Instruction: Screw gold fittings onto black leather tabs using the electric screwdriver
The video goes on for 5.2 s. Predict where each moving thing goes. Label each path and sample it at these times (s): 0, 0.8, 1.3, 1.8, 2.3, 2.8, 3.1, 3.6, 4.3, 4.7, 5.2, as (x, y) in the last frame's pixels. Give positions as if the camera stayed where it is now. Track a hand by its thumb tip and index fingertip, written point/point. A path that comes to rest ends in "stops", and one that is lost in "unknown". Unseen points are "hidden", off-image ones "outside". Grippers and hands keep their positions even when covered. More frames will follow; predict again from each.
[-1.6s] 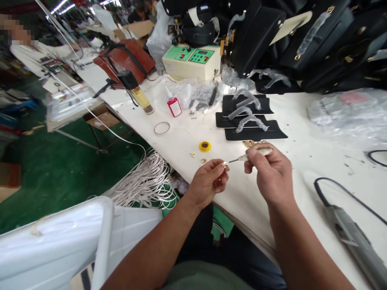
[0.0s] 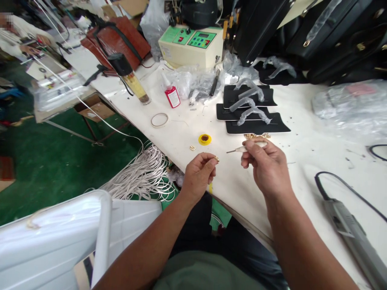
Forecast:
white-handled awl: (248, 147) (288, 134) (292, 134) (235, 144) (217, 139) (218, 139) (220, 137) (224, 140) (223, 149) stops
small gold fitting: hidden hidden (252, 146) (211, 161) (195, 151) (196, 151) (199, 151) (201, 152) (207, 156) stops
left hand: (218, 160)/(215, 161) (237, 162)/(237, 156) (253, 152)/(253, 153) (212, 159)/(211, 157) (195, 152)/(196, 151) (196, 151)/(197, 151) (199, 151)/(199, 152) (204, 152)/(201, 151) (211, 157)/(205, 148) stops
right hand: (246, 142)/(244, 146) (299, 127)/(290, 130) (302, 127)/(292, 130) (232, 140)/(234, 140) (208, 138)/(213, 138) (209, 138)/(214, 139) (212, 136)/(216, 135) (220, 139)/(222, 137) (219, 147)/(222, 148) (218, 147)/(221, 149) (218, 151)/(221, 152)

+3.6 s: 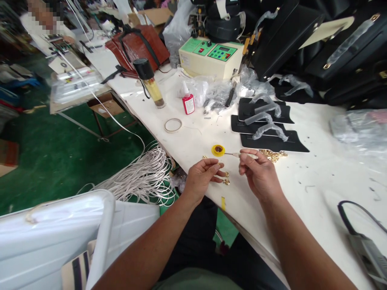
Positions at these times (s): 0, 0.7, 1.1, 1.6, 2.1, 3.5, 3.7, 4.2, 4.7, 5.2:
white-handled awl: (245, 155) (244, 165) (244, 166) (244, 167) (243, 166) (318, 146) (309, 147) (240, 151) (236, 151) (242, 152)
small gold fitting: (219, 164) (224, 168) (225, 169) (225, 169) (220, 168) hidden hidden hidden hidden hidden
small gold fitting: hidden hidden hidden hidden hidden hidden (276, 164) (235, 187) (229, 179) (227, 175)
left hand: (223, 165)/(218, 163) (229, 171)/(221, 160) (229, 172)/(222, 159) (229, 171)/(222, 159) (224, 171)/(219, 164) (275, 166)/(271, 165) (276, 169)/(270, 171) (244, 190)/(234, 196) (230, 176)/(229, 178) (230, 178)/(224, 174)
right hand: (242, 154)/(242, 152) (240, 162)/(242, 163) (238, 162)/(240, 164) (238, 166)/(240, 166) (237, 161)/(240, 165) (329, 141)/(323, 147) (320, 142)/(316, 148) (230, 149)/(233, 149) (225, 149)/(227, 149) (237, 150)/(239, 149)

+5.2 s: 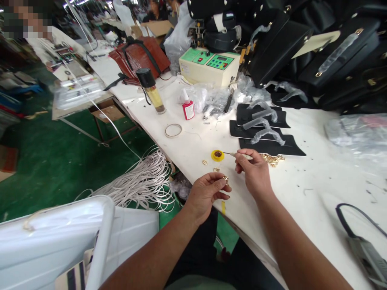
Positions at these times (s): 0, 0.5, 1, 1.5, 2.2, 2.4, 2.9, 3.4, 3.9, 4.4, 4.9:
white-handled awl: (241, 156) (251, 172) (250, 174) (250, 174) (245, 177) (260, 172) (276, 164) (323, 162) (316, 161) (261, 172) (249, 175)
small gold fitting: hidden hidden hidden hidden hidden hidden hidden hidden (271, 160) (232, 176) (229, 178)
left hand: (229, 181)/(223, 178) (232, 184)/(226, 180) (232, 185)/(226, 181) (232, 185)/(227, 182) (231, 182)/(228, 181) (222, 181)/(223, 179) (220, 188)/(227, 187) (263, 171)/(265, 170) (269, 164)/(270, 164) (237, 180)/(232, 174) (233, 181)/(232, 176)
right hand: (236, 155)/(238, 153) (252, 167)/(251, 170) (249, 168)/(249, 173) (247, 170)/(248, 174) (237, 174)/(241, 177) (258, 167)/(257, 171) (282, 158)/(278, 164) (343, 157)/(329, 163) (335, 156)/(319, 161) (263, 166)/(260, 170) (247, 170)/(248, 175)

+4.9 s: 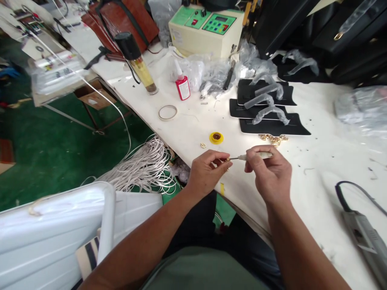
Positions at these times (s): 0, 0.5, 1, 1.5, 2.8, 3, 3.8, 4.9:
white-handled awl: (249, 156) (249, 157) (260, 147) (330, 133) (303, 136) (306, 136) (231, 140) (229, 139)
small gold fitting: (228, 160) (228, 161) (209, 157) hidden hidden hidden hidden hidden
small gold fitting: hidden hidden hidden hidden hidden (269, 134) (200, 138) (207, 144)
left hand: (232, 164)/(230, 158) (229, 163)/(230, 160) (208, 159)/(208, 156) (228, 152)/(229, 146) (257, 137)/(258, 139) (261, 138)/(261, 139) (200, 143)/(200, 141) (206, 146)/(208, 145)
right hand: (248, 151)/(248, 156) (242, 153)/(245, 157) (262, 144)/(257, 144) (346, 133)/(332, 135) (317, 134)/(307, 135) (315, 136)/(310, 137) (222, 138)/(226, 137) (228, 138)/(229, 136)

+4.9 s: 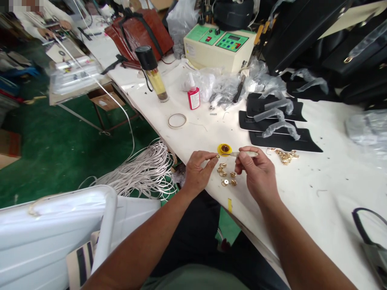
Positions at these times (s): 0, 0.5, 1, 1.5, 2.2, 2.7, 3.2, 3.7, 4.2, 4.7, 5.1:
white-handled awl: (242, 154) (238, 156) (241, 158) (281, 147) (368, 142) (347, 141) (270, 153) (258, 158) (258, 158) (258, 158) (249, 162)
small gold fitting: (218, 156) (217, 157) (218, 157) (220, 169) hidden hidden hidden hidden hidden hidden hidden
small gold fitting: hidden hidden hidden hidden hidden (282, 158) (239, 160) (233, 158) (233, 158) (235, 158) (227, 161)
left hand: (216, 159)/(218, 157) (217, 160)/(218, 158) (216, 160)/(218, 158) (217, 170)/(216, 169) (289, 164)/(292, 161) (280, 162)/(285, 156) (244, 163)/(234, 157) (235, 160)/(228, 157) (237, 161)/(228, 156) (239, 161)/(230, 157) (230, 162)/(222, 160)
right hand: (241, 153)/(241, 151) (235, 155)/(237, 153) (240, 154)/(242, 158) (289, 141)/(283, 147) outside/(377, 150) (386, 139)/(359, 148) (278, 149)/(272, 152) (258, 155)/(257, 156) (258, 155)/(257, 157) (257, 157)/(256, 155) (248, 161)/(247, 163)

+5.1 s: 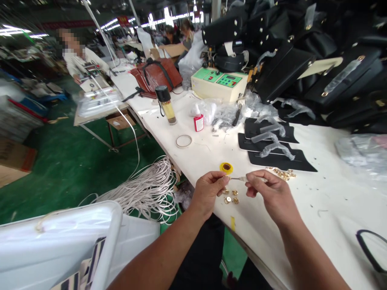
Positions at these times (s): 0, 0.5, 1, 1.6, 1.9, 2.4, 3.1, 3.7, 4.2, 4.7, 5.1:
white-handled awl: (248, 179) (231, 158) (206, 144) (209, 143) stops
black leather panel with wrapped handle: (281, 160) (281, 160) (281, 160) (281, 160) (281, 160) (281, 160) (309, 168) outside outside outside outside
small gold fitting: (229, 177) (202, 177) (191, 186) outside outside (352, 266) outside outside outside outside outside
left hand: (231, 178)/(224, 176) (202, 180)/(201, 180) (188, 187)/(189, 186) outside/(266, 270) outside (279, 183)/(282, 177) (287, 163)/(292, 164) outside outside outside outside
right hand: (246, 177)/(247, 180) (223, 160)/(220, 157) (206, 147)/(205, 143) outside outside (362, 277)/(340, 264) outside unknown

